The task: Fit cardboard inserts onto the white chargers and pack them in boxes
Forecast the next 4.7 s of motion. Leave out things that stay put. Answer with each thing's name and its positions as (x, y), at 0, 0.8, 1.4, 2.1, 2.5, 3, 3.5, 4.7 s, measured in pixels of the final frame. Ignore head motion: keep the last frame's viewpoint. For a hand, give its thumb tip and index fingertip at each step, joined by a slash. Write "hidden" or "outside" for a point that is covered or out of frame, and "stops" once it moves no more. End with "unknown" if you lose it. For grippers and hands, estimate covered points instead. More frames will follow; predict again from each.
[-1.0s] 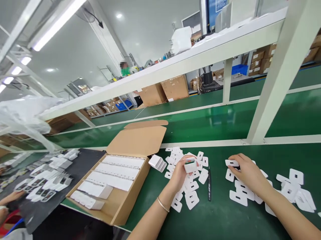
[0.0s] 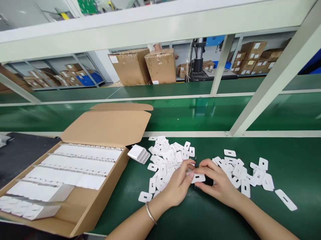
white charger: (191, 172) (194, 178) (196, 176) (196, 177) (196, 177) (192, 176) (193, 170) (189, 167)
white slotted cardboard insert: (199, 178) (199, 184) (200, 182) (198, 183) (199, 181) (199, 185) (198, 176) (191, 172)
white charger: hidden hidden (177, 123) (177, 123) (177, 123) (190, 121) (203, 127) (215, 139)
left hand: (194, 170)/(196, 164) (195, 181)/(198, 167) (196, 179)/(198, 167) (193, 179)/(199, 167) (197, 178)/(204, 169) (192, 184)/(197, 169) (191, 175)/(196, 164) (188, 167)/(189, 161)
right hand: (197, 180)/(194, 173) (204, 176)/(194, 171) (203, 177)/(198, 170) (200, 177)/(198, 173) (201, 175)/(195, 169) (189, 125)/(194, 117) (202, 130)/(200, 125) (197, 163)/(187, 163)

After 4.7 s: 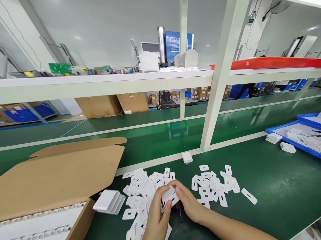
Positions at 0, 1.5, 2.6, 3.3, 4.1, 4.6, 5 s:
white slotted cardboard insert: (172, 200) (171, 198) (169, 205) (170, 207) (170, 191) (170, 193) (170, 194)
left hand: (168, 195)/(169, 188) (168, 195)/(174, 187) (165, 196)/(173, 194) (165, 196)/(174, 196) (166, 193)/(170, 183) (167, 193)/(173, 184) (166, 193)/(173, 187)
right hand: (175, 188)/(167, 192) (174, 187)/(169, 192) (170, 198)/(168, 194) (169, 202)/(167, 195) (172, 187)/(168, 188) (171, 192)/(169, 188) (171, 193)/(169, 190)

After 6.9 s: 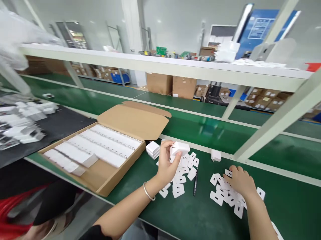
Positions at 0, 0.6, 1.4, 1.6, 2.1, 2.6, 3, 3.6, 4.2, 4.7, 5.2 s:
white charger: (180, 149) (89, 159) (97, 164) (97, 164) (97, 164) hidden hidden hidden hidden hidden hidden
white charger: (126, 111) (126, 111) (126, 111) (126, 111) (126, 111) (183, 134) (196, 140) (189, 166) (189, 169) (193, 170) (193, 172)
white slotted cardboard insert: (228, 173) (228, 173) (228, 173) (228, 173) (228, 173) (228, 173) (229, 170) (216, 163) (200, 166) (195, 169) (196, 171)
left hand: (180, 152)/(176, 145) (93, 160)/(89, 156) (163, 199)/(169, 180) (179, 204)/(188, 181) (187, 170)/(191, 160) (184, 138)/(181, 130) (196, 141)/(194, 139) (187, 169)/(195, 160) (188, 167)/(195, 168) (193, 173)/(198, 171) (193, 175)/(198, 171)
right hand: (227, 173)/(231, 172) (224, 166)/(228, 167) (225, 167)/(229, 168) (225, 168)/(229, 168) (222, 166)/(226, 166) (228, 173)/(223, 170) (227, 174)/(224, 171) (214, 166)/(214, 164) (198, 174)/(197, 167) (199, 173)/(193, 166) (197, 170)/(191, 171)

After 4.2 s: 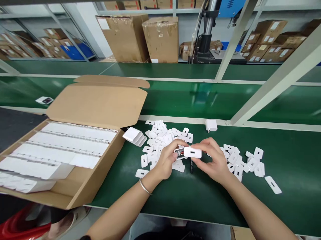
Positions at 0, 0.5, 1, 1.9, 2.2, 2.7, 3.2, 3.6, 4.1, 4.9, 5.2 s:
white charger: (180, 153) (186, 155) (188, 156) (190, 149) (192, 151) (193, 150) (191, 149) (190, 148) (194, 148) (192, 148) (182, 148)
white slotted cardboard insert: (193, 153) (186, 156) (188, 158) (190, 153) (191, 153) (192, 154) (191, 154) (190, 154) hidden hidden hidden
left hand: (178, 151)/(188, 147) (185, 156)/(192, 150) (186, 158)/(192, 150) (184, 151)/(194, 145) (185, 150)/(194, 149) (188, 152)/(193, 142) (186, 151)/(195, 144) (185, 152)/(196, 149) (187, 153)/(191, 138) (188, 150)/(185, 140) (188, 147)/(180, 136)
right hand: (193, 154)/(191, 147) (193, 153)/(186, 144) (191, 150)/(185, 150) (191, 149)/(189, 145) (190, 150)/(189, 146) (188, 151)/(190, 144) (193, 148)/(189, 144) (192, 150)/(189, 145) (189, 157)/(192, 141) (188, 155)/(192, 136) (207, 143)/(214, 137)

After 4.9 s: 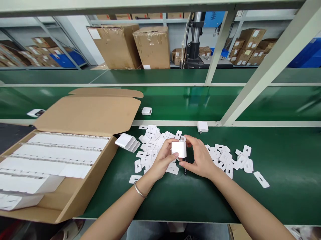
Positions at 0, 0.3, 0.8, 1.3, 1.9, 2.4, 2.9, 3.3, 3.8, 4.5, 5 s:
white charger: (203, 127) (203, 127) (203, 127) (203, 127) (203, 127) (206, 126) (201, 132) (178, 154) (175, 151) (176, 154) (175, 155)
white charger: (179, 149) (174, 145) (69, 169) (53, 180) hidden hidden hidden hidden hidden hidden hidden
white slotted cardboard insert: hidden hidden (207, 138) (207, 138) (207, 138) (207, 138) (211, 133) (203, 132) (183, 150) (179, 152) (175, 156)
left hand: (179, 152)/(176, 142) (178, 148)/(171, 138) (74, 172)/(62, 166) (54, 181)/(39, 178) (91, 156)/(77, 156) (209, 125)/(200, 121) (201, 137)/(201, 123) (182, 154)/(179, 144) (181, 155)/(176, 146) (176, 155)/(181, 147) (174, 154)/(178, 149)
right hand: (179, 157)/(182, 137) (198, 143)/(204, 137) (206, 140)/(207, 139) (203, 137)/(205, 135) (209, 139)/(210, 139) (213, 136)/(214, 134) (214, 136)/(214, 134) (204, 134)/(204, 131) (183, 152)/(181, 145) (181, 156)/(175, 147) (176, 155)/(175, 151)

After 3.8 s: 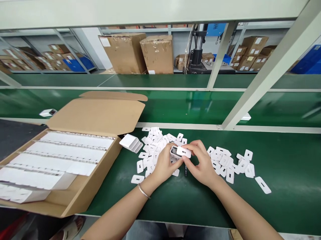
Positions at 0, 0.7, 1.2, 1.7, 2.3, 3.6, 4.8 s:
white slotted cardboard insert: (184, 152) (180, 154) (177, 158) (178, 156) (176, 156) (178, 158) hidden
left hand: (182, 157)/(177, 148) (177, 156)/(182, 149) (175, 155)/(180, 151) (170, 151)/(182, 145) (172, 148)/(180, 148) (171, 151)/(180, 150) (177, 151)/(177, 142)
right hand: (185, 154)/(182, 147) (182, 158)/(177, 149) (178, 156)/(177, 153) (179, 155)/(179, 152) (182, 148)/(181, 142) (176, 154)/(177, 147) (180, 153)/(182, 140)

